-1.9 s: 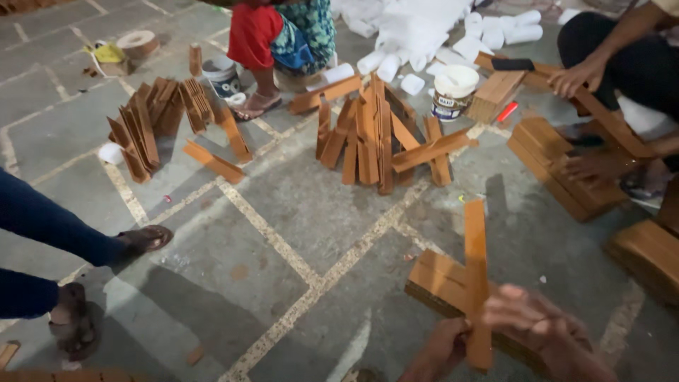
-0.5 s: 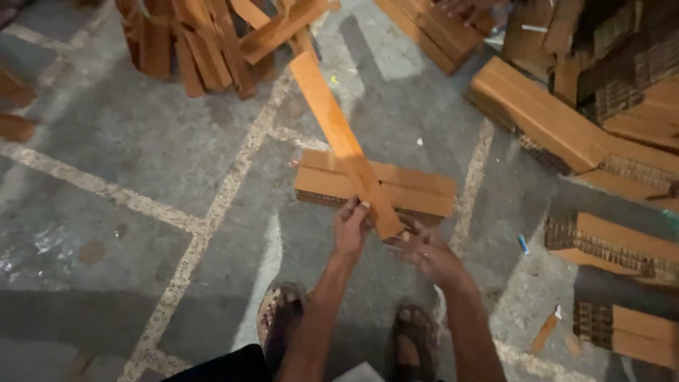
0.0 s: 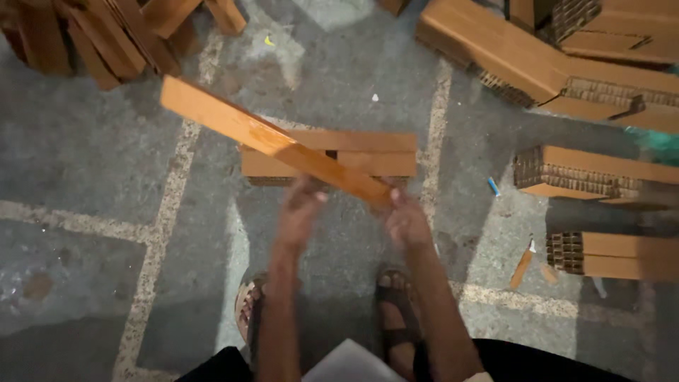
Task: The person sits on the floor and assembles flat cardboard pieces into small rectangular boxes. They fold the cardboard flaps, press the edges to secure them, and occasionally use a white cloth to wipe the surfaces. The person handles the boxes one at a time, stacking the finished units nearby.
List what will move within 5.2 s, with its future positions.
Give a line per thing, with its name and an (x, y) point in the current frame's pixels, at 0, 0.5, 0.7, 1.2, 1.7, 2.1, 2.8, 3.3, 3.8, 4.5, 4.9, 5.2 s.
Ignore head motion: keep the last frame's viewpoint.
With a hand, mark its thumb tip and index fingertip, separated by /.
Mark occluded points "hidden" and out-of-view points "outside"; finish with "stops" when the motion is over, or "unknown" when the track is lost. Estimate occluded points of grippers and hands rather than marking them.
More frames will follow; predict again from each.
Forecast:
long folded brown cardboard strip: (276, 141) (322, 191) (325, 189) (323, 194) (296, 198) (286, 211) (255, 194) (240, 196) (245, 188) (276, 188) (272, 193) (308, 189)
left hand: (321, 197)/(313, 168) (224, 196)/(233, 192) (230, 195)/(238, 196) (220, 205)/(215, 190) (179, 237)/(200, 183) (258, 239)/(267, 182) (322, 202)/(317, 181) (327, 196)/(318, 185) (321, 187)/(315, 182) (308, 196)/(312, 180) (311, 193)/(307, 182) (316, 233)/(318, 214)
right hand: (396, 191)/(381, 178) (421, 191)/(411, 188) (418, 188)/(409, 192) (424, 187)/(412, 182) (421, 201)/(403, 168) (407, 193)/(393, 176) (384, 215)/(378, 181) (373, 202)/(371, 197) (349, 215)/(348, 202) (369, 210)/(374, 198) (365, 215)/(366, 202) (383, 204)/(382, 201)

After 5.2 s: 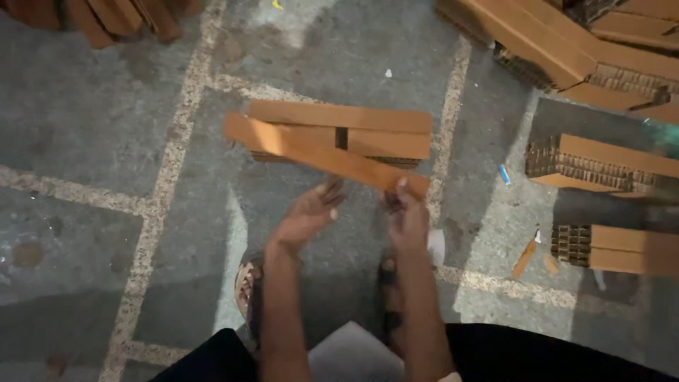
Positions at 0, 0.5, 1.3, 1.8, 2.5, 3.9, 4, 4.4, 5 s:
long folded brown cardboard strip: (327, 156) (372, 168) (355, 152) (345, 159) (345, 155) stops
left hand: (332, 203)/(335, 183) (261, 162)/(247, 152) (265, 149)/(259, 140) (262, 150)/(261, 148) (266, 148)/(265, 143) (302, 126)/(288, 102) (333, 115)/(325, 94) (348, 113)/(332, 96) (358, 128)/(339, 106)
right hand: (404, 179)/(402, 176) (445, 168)/(443, 168) (429, 164)/(429, 169) (424, 185)/(443, 156) (427, 172)/(442, 150) (431, 167)/(438, 158) stops

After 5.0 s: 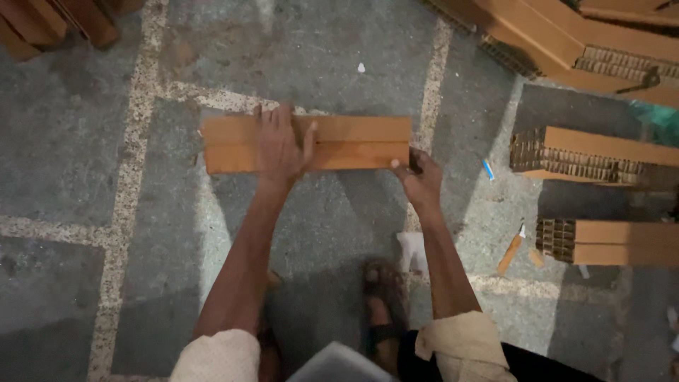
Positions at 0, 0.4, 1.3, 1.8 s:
long folded brown cardboard strip: (312, 156) (306, 164) (317, 171) (314, 175)
rectangular honeycomb cardboard block: (310, 132) (308, 139) (310, 147) (316, 146)
left hand: (317, 126)/(292, 103) (330, 189)/(299, 119) (330, 191)/(298, 126) (334, 195)/(309, 134)
right hand: (394, 159)/(402, 148) (396, 161)/(404, 149) (414, 145)/(424, 143) (333, 127)/(349, 105)

